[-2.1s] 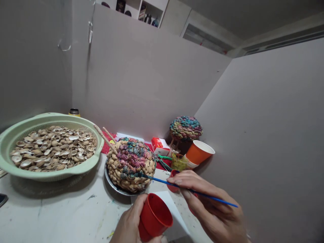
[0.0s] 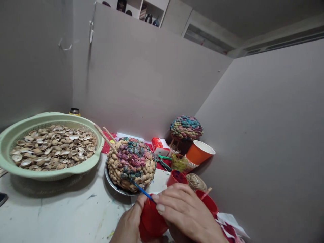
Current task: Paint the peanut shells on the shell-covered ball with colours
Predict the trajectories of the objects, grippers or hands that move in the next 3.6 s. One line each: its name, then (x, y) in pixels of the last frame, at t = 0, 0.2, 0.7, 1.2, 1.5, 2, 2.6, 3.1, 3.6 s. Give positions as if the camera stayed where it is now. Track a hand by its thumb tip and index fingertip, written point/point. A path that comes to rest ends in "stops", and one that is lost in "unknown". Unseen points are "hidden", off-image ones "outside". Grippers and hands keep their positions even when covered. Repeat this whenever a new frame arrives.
blue paintbrush: (150, 197) (160, 201) (190, 199) (232, 221) (191, 208) (205, 217) (187, 188) (177, 190) (175, 186)
red cup of dark paint: (151, 219) (153, 218) (153, 215) (149, 210) (150, 212) (173, 219) (173, 194) (165, 191) (165, 191)
left hand: outside/(156, 203) (158, 240)/(157, 202) (156, 238)/(153, 198) (159, 230)/(149, 193) (159, 232)/(151, 196) (158, 242)/(156, 201) (158, 230)/(150, 240) (155, 228)/(149, 235) (161, 215)/(144, 234)
right hand: (165, 216)/(152, 211) (173, 218)/(160, 213) (204, 226)/(200, 213) (202, 235)/(219, 207) (159, 239)/(182, 193) (171, 233)/(195, 197) (169, 196)/(180, 174) (162, 195)/(170, 173) (163, 194)/(168, 173)

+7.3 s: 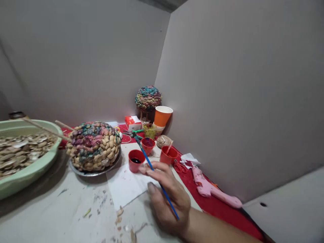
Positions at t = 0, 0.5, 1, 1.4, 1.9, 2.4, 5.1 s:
blue paintbrush: (156, 175) (154, 183) (154, 171) (160, 168) (160, 167) (156, 165) (163, 165)
shell-covered ball with sticks: (94, 146) (94, 146) (94, 146) (94, 146) (94, 146) (91, 151) (75, 95)
right hand: (147, 185)/(142, 174) (147, 178)/(139, 170) (149, 173)/(142, 165) (154, 168)/(147, 157) (155, 170)/(147, 159) (153, 168)/(146, 157) (154, 162)/(146, 156)

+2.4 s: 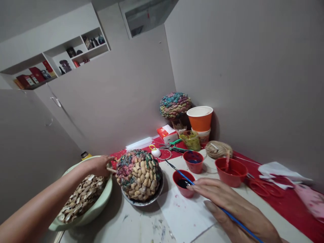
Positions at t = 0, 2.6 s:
blue paintbrush: (210, 200) (220, 200)
shell-covered ball with sticks: (138, 175) (113, 132)
left hand: (106, 173)/(119, 159) (115, 158)/(115, 157)
right hand: (208, 204)/(193, 191) (207, 196)/(194, 187)

